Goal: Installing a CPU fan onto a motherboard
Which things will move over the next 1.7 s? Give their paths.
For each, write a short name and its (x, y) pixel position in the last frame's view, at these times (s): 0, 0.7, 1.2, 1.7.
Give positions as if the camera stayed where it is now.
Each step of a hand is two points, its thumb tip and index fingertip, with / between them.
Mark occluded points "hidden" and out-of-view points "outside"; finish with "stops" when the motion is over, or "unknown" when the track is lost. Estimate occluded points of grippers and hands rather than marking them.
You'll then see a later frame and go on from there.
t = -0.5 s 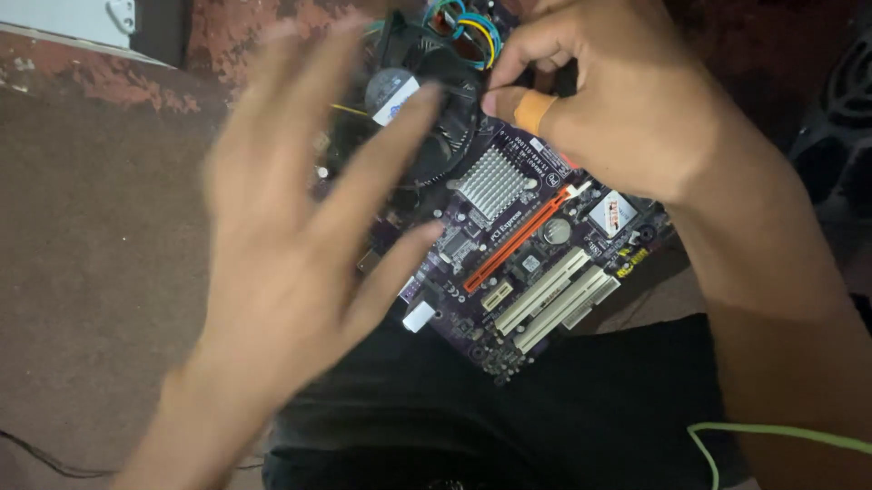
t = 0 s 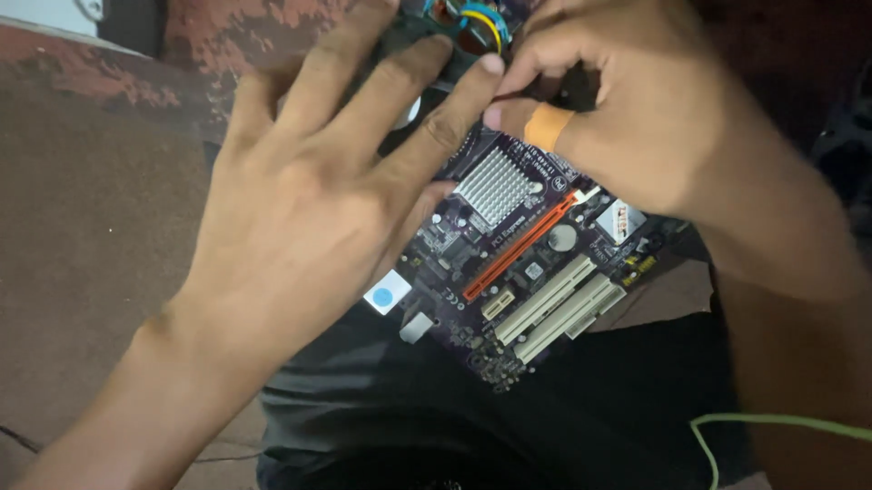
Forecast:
left hand: (435, 190)/(483, 70) (467, 181)/(506, 74) (463, 182)/(495, 75) (454, 187)/(495, 81)
right hand: (493, 107)/(502, 103) (491, 115)/(520, 111) (490, 113)/(522, 110) (487, 126)/(499, 115)

